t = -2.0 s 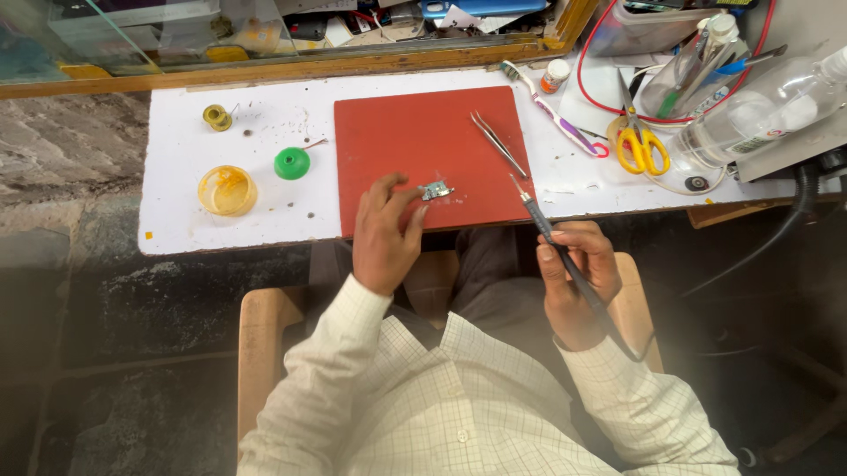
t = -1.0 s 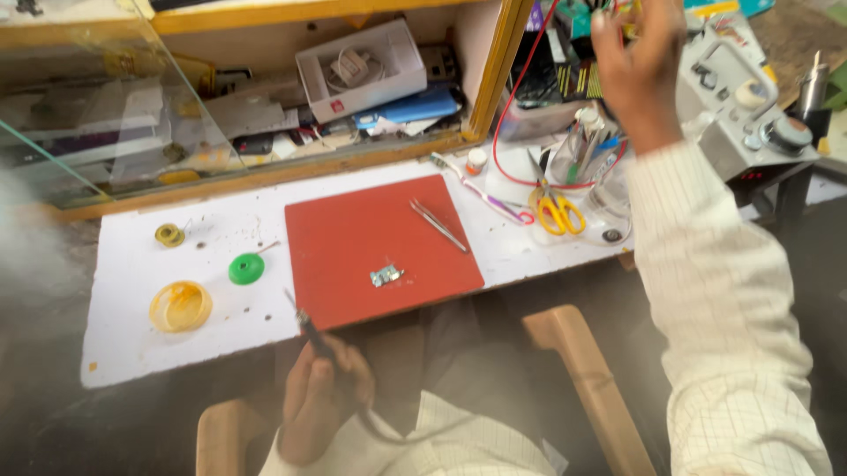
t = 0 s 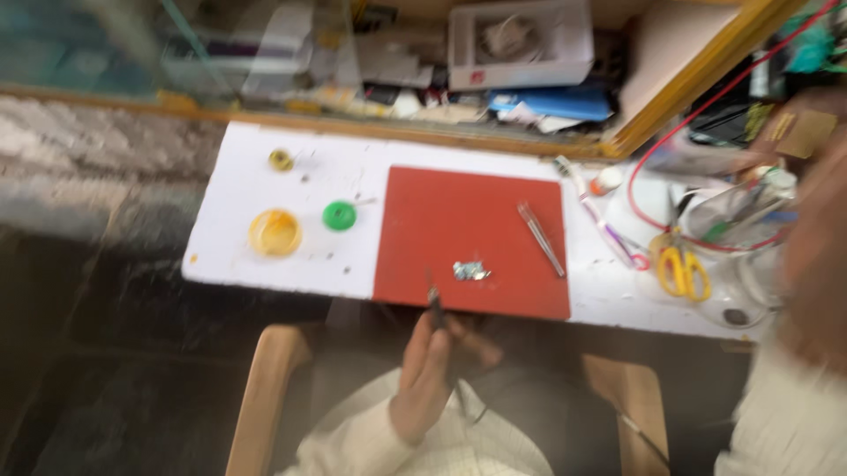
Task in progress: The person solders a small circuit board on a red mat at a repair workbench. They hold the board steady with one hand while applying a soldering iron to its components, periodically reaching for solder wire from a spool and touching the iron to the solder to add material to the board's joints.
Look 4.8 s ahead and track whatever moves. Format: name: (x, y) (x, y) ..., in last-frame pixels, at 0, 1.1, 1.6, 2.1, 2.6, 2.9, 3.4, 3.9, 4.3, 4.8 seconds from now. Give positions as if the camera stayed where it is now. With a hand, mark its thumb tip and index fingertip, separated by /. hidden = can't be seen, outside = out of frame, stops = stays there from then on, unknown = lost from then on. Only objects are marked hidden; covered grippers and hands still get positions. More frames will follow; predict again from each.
black soldering iron: (443, 337) (610, 403) (618, 399) (612, 326) (576, 260) (601, 270) (689, 360) (663, 332) (639, 261) (640, 242)
yellow solder wire spool: (281, 160) (281, 160) (281, 160) (281, 160) (288, 185) (294, 203) (306, 241) (422, 355) (413, 360) (415, 359)
green plastic spool: (340, 214) (337, 205) (359, 208) (349, 194) (338, 179) stops
metal tweezers: (541, 239) (541, 239) (541, 239) (541, 239) (548, 231) (582, 242) (583, 250) (583, 250) (578, 237) (585, 252)
left hand: (439, 334)/(457, 330) (351, 208)/(345, 180) (374, 212)/(353, 179) (353, 158)/(354, 146) (285, 146)/(254, 104) (284, 136)/(283, 124) (308, 237)/(313, 224) (436, 356)/(440, 352) (430, 363)/(433, 358) unknown
right hand: (757, 186)/(763, 148) (620, 414)/(596, 370) (626, 409)/(602, 366) (593, 311)/(590, 300) (568, 253)/(566, 245) (597, 260)/(598, 248) (683, 340)/(686, 307) (635, 306)/(645, 286) (598, 238)/(601, 228) (613, 221)/(620, 208)

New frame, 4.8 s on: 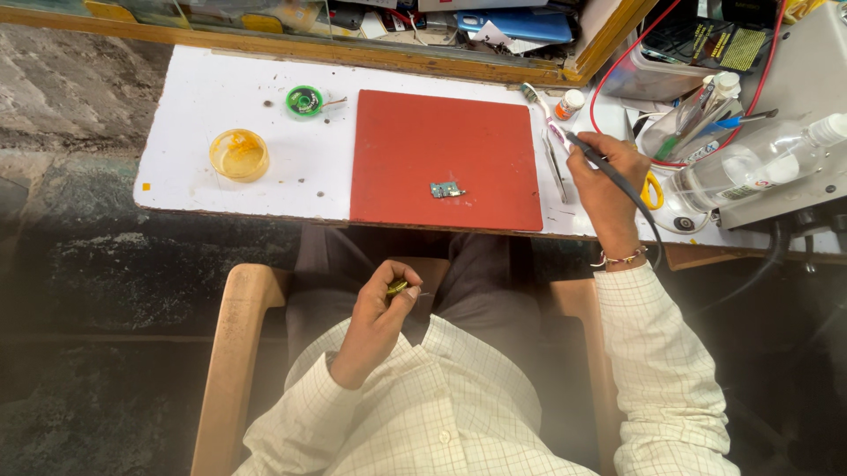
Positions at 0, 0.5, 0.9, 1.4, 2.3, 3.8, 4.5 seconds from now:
black soldering iron: (602, 165) (604, 175) (618, 171) (545, 212) (588, 247) (543, 284) (547, 286)
yellow solder wire spool: (395, 286) (397, 285) (396, 286) (398, 287) (398, 288) (379, 263) (365, 244)
right hand: (577, 147)/(583, 134) (574, 161)/(577, 150) (584, 153)/(589, 143) (515, 182)/(522, 164) (568, 220)/(558, 227) (531, 261)/(527, 255) (531, 265)/(535, 255)

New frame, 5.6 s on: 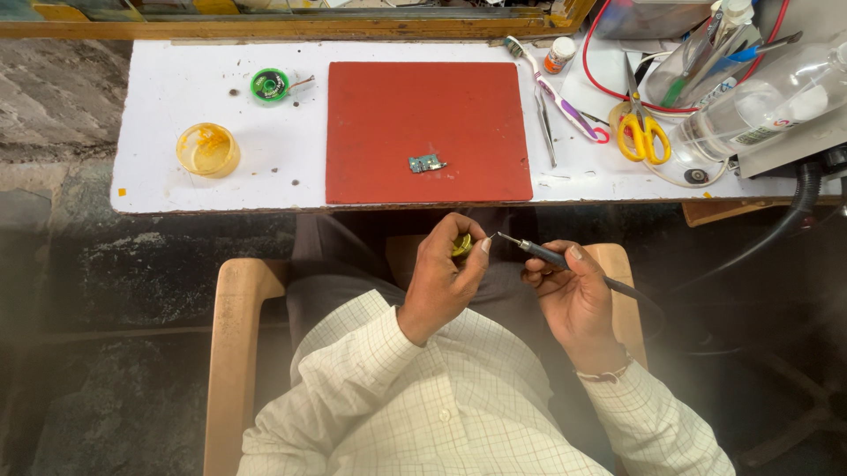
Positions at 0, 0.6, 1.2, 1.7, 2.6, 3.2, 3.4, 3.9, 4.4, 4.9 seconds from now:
black soldering iron: (562, 262) (560, 262) (559, 263) (571, 259) (574, 256) (531, 205) (536, 184) stops
yellow solder wire spool: (461, 246) (462, 247) (461, 246) (321, 155) (287, 123) stops
left hand: (486, 242)/(479, 243) (488, 244)/(482, 244) (486, 243)/(480, 243) (335, 150)/(333, 142) (431, 165)/(421, 154) (428, 173)/(424, 161) stops
right hand: (576, 250)/(552, 248) (574, 251)/(552, 250) (572, 252)/(551, 251) (582, 247)/(560, 244) (569, 251)/(560, 236) (496, 202)/(495, 186) (502, 190)/(498, 176) (495, 190)/(487, 176) stops

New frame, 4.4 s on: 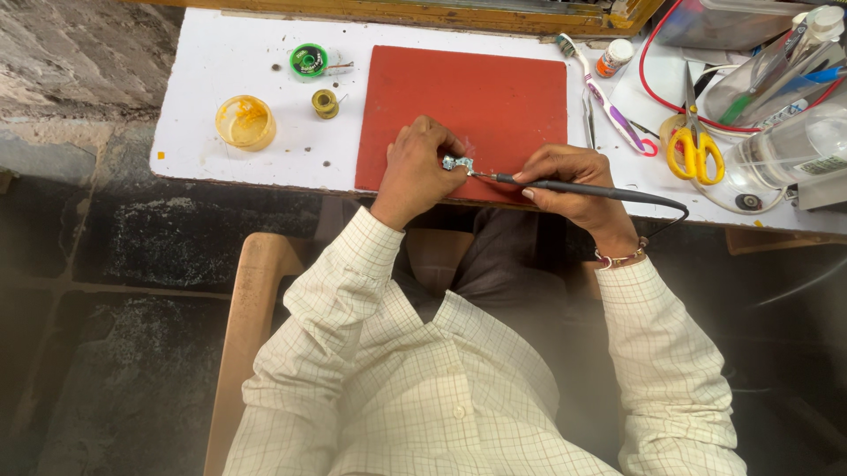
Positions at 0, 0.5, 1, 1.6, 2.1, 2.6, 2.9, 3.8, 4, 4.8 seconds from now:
black soldering iron: (569, 188) (570, 187) (570, 185) (559, 210) (543, 225) (539, 231) (529, 240) (526, 245) (527, 245) (551, 220)
right hand: (528, 194)/(520, 180) (529, 194)/(521, 180) (532, 193)/(522, 177) (525, 195)/(531, 182) (511, 202)/(518, 193) (505, 206)/(512, 194) (499, 210)/(509, 201) (495, 213)/(505, 204) (497, 212)/(506, 205) (520, 201)/(525, 192)

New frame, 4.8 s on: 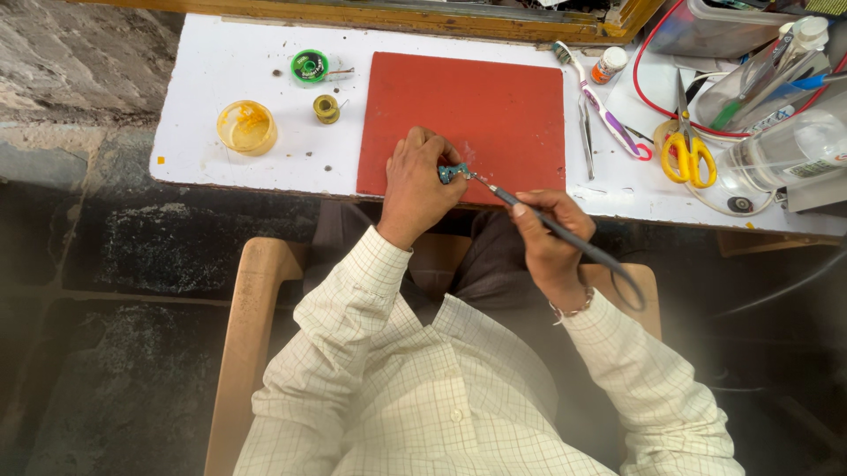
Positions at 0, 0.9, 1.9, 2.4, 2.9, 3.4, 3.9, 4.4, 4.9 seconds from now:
black soldering iron: (549, 223) (544, 239) (518, 246) stops
right hand: (518, 205)/(523, 195) (510, 213)/(516, 198) (497, 220)/(498, 207) stops

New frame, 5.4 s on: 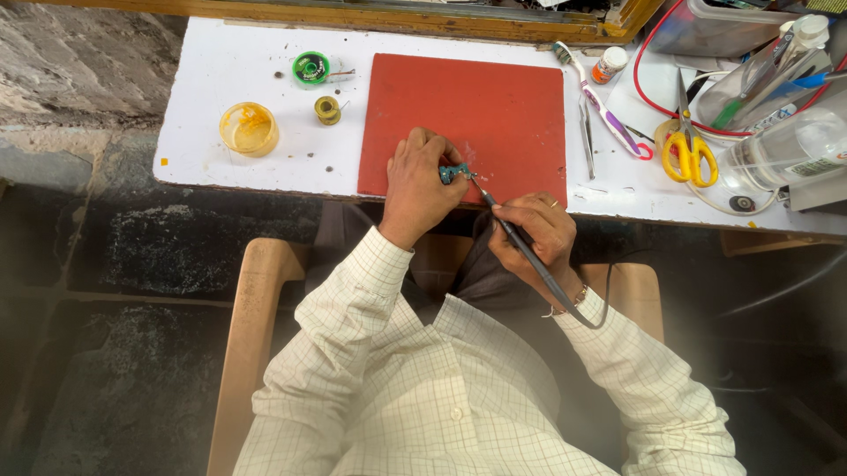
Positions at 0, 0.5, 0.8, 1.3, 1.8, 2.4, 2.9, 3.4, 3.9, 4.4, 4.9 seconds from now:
black soldering iron: (524, 246) (543, 235) (556, 216) (570, 204) (583, 193) stops
yellow solder wire spool: (327, 111) (327, 111) (327, 111) (326, 110) (429, 164) (466, 169) stops
left hand: (459, 177)/(453, 165) (460, 176)/(452, 165) (462, 167)/(449, 157) (348, 116)/(314, 83) (445, 171)/(430, 143) (483, 179)/(467, 151) stops
right hand: (501, 219)/(500, 212) (512, 212)/(515, 201) (524, 200)/(528, 189) (543, 188)/(542, 181) (568, 180)/(559, 176) stops

